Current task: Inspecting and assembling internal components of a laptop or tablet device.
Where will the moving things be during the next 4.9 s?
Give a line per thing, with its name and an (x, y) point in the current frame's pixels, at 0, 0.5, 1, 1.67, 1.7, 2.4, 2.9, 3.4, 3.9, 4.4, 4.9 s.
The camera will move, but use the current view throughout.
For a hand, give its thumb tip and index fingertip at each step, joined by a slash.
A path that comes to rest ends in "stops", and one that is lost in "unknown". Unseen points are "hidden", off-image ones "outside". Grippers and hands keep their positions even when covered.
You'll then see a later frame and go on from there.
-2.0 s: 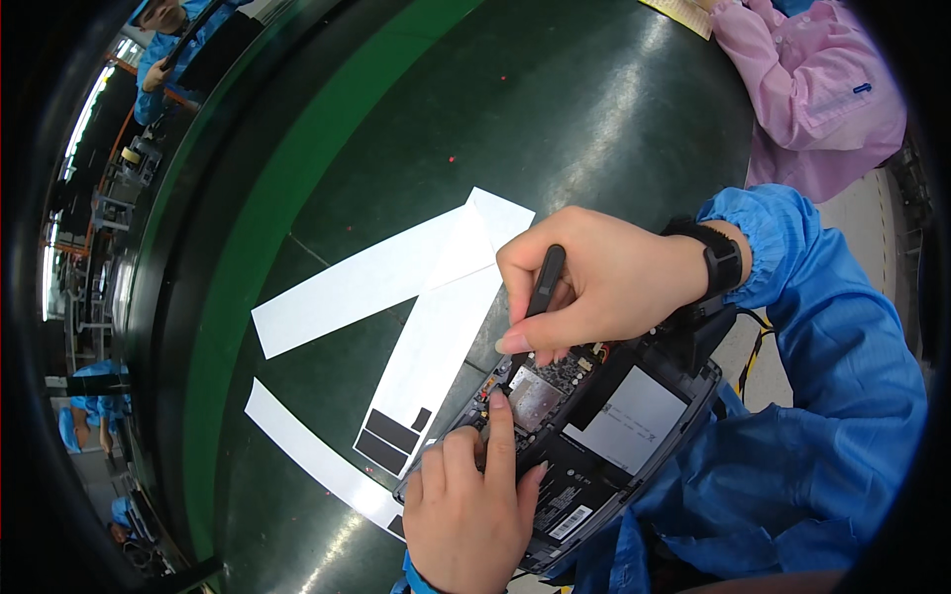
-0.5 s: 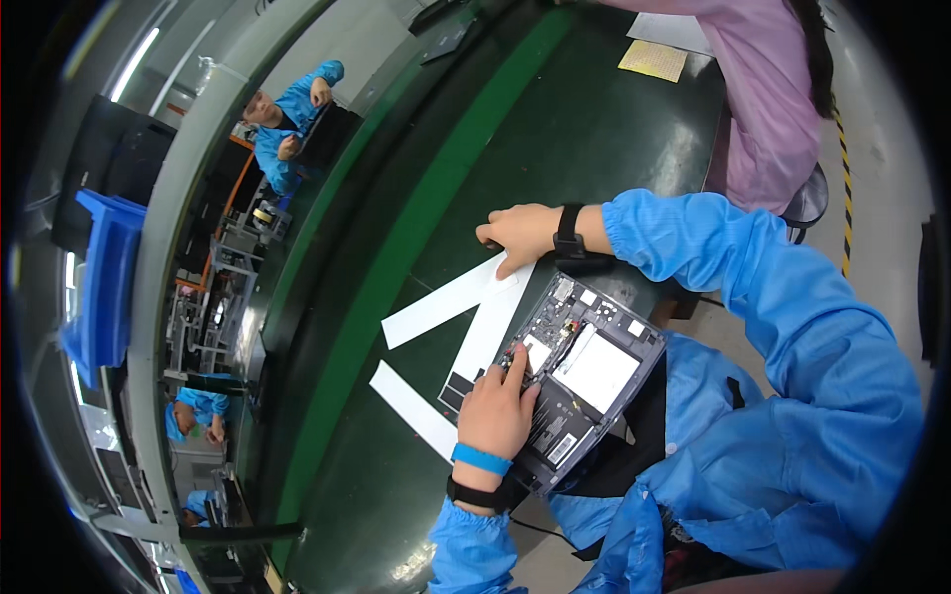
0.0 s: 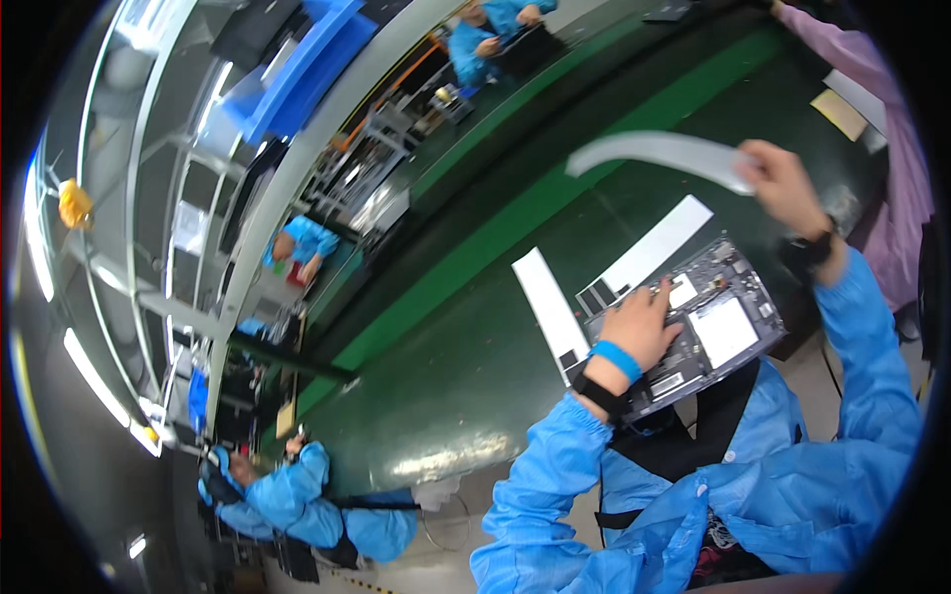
open laptop chassis: (687, 330) (674, 331) (677, 328) (692, 331) (687, 328) (687, 328) (687, 328) (666, 287) (657, 285) stops
black tweezers: hidden hidden hidden hidden hidden (685, 322) (614, 367) (592, 301) (586, 343) (589, 358) (588, 361)
empty white backing strip: (661, 148) (783, 375) (800, 307) hidden hidden hidden hidden hidden hidden hidden hidden
white strip with black stickers at the tip: (551, 315) (551, 315) (551, 315) (551, 315) (551, 315) (547, 324) (555, 326) (552, 332) (558, 329) (552, 336) (549, 336)
left hand: (674, 326)/(663, 280) (661, 327)/(650, 293) (663, 326)/(647, 286) (650, 346)/(640, 306) (639, 347)/(635, 317) (593, 391)/(571, 362) (585, 397)/(575, 377) stops
right hand: (746, 170)/(744, 161) (800, 394)/(802, 403) (813, 331)/(812, 335) (779, 310)/(778, 305) (783, 311)/(781, 310) (666, 323)/(667, 347) (597, 380)/(610, 378) (573, 304)/(592, 314) (573, 357)/(582, 360) (581, 361)/(590, 360) (579, 364)/(588, 363)

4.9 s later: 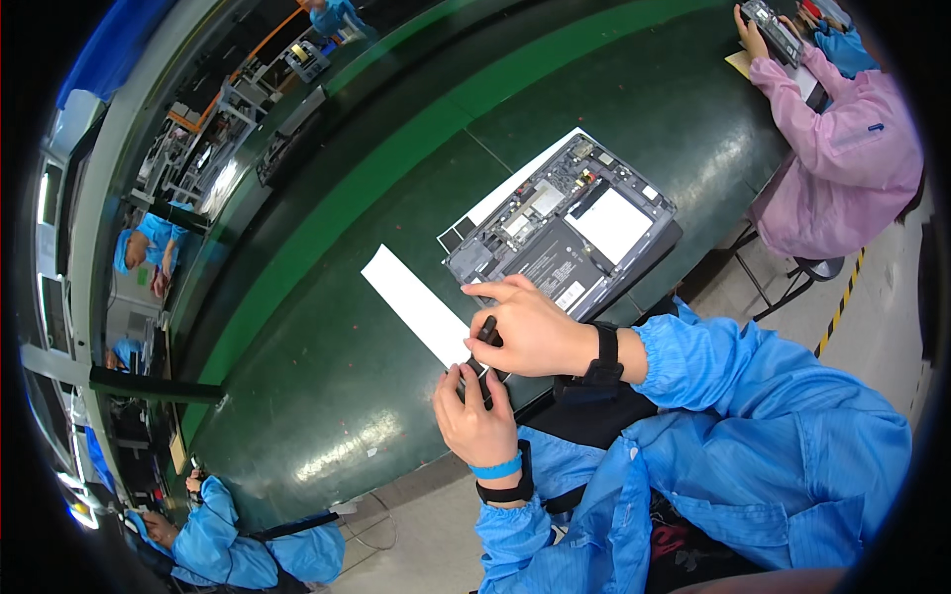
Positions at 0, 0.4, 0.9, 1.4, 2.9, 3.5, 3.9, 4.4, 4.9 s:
black tweezers: (483, 339) (481, 342) (541, 279) (520, 185) (514, 193) (516, 192) (514, 197) (516, 192) (536, 191)
white strip with black stickers at the tip: (427, 314) (424, 314) (432, 320) (435, 295) stops
small black sticker: hidden hidden (495, 323) (489, 232) (483, 234) hidden hidden hidden hidden
right hand: (472, 345)/(483, 340) (473, 352)/(475, 343) (522, 296)/(511, 290) (504, 196)/(504, 202) (506, 205)/(501, 202) (507, 208)/(503, 203) (505, 211)/(498, 206) (505, 206)/(495, 200) (518, 209)/(518, 217)

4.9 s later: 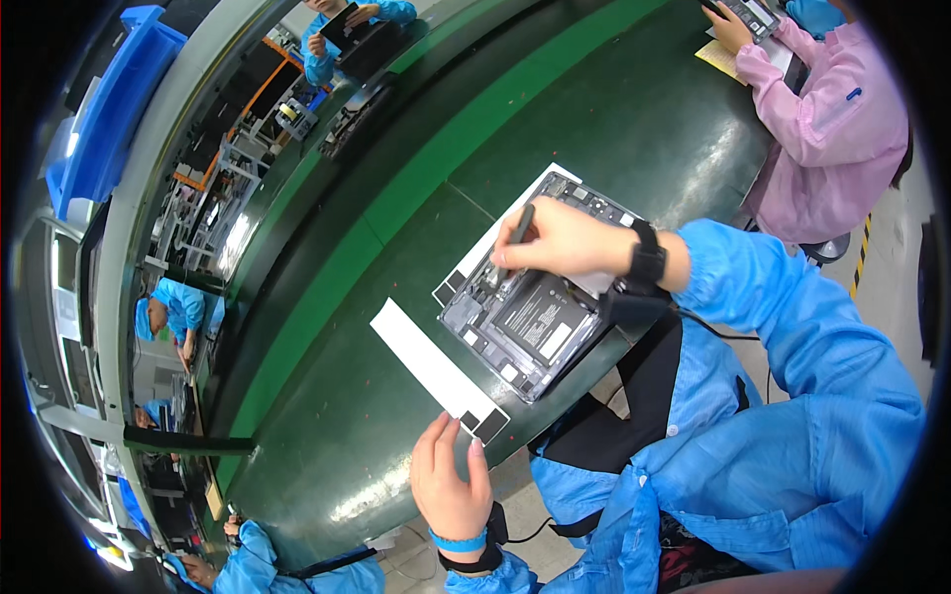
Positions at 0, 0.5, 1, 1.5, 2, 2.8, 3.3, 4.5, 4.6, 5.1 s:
open laptop chassis: (542, 285) (542, 285) (542, 285) (542, 285) (542, 285) (542, 285) (559, 269) stops
black tweezers: (514, 242) (479, 393) (476, 397) (474, 398) (475, 397) (521, 359) (562, 145) (561, 174) stops
small black sticker: (470, 420) hidden hidden hidden hidden (484, 401) (540, 194) (546, 217) stops
left hand: (479, 443)/(457, 420) (486, 436)/(464, 418) (485, 431)/(464, 421) (485, 431)/(466, 416) (485, 430)/(466, 417) (483, 433)/(465, 424) (596, 329)/(572, 281) (604, 282)/(597, 259) (605, 282)/(597, 260) (597, 276)/(570, 231)
right hand: (498, 263)/(501, 269) (471, 407)/(479, 398) (467, 407)/(478, 399) (462, 405)/(475, 398) (465, 409)/(475, 400) (507, 375)/(500, 367) (552, 156)/(546, 166) (551, 185)/(550, 197) stops

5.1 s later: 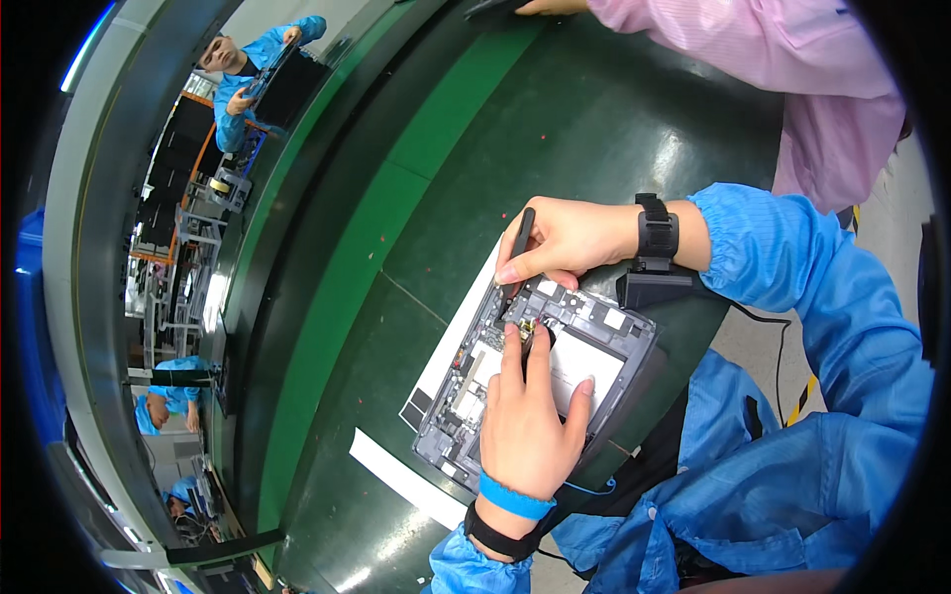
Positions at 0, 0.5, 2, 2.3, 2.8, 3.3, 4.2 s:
open laptop chassis: (532, 386) (532, 389) (530, 408) (393, 389) (319, 309) (313, 321) (313, 321)
black tweezers: (517, 252) (517, 257) (622, 273) (589, 152) (546, 51) (521, 7) hidden
white strip with black stickers at the tip: (410, 483) (410, 483) (410, 483) (426, 482) (437, 479) (420, 476) (439, 484)
left hand: (580, 384)/(539, 333) (596, 391)/(542, 330) (538, 526)/(508, 507) (494, 522)/(447, 513) (510, 516)/(465, 507) (500, 525)/(468, 513) (518, 525)/(475, 513)
right hand: (504, 279)/(507, 284) (505, 279)/(501, 284) (634, 321)/(599, 270) (477, 232)/(443, 196) (323, 223)/(335, 198) (504, 14)/(526, 1) (502, 21)/(505, 17)

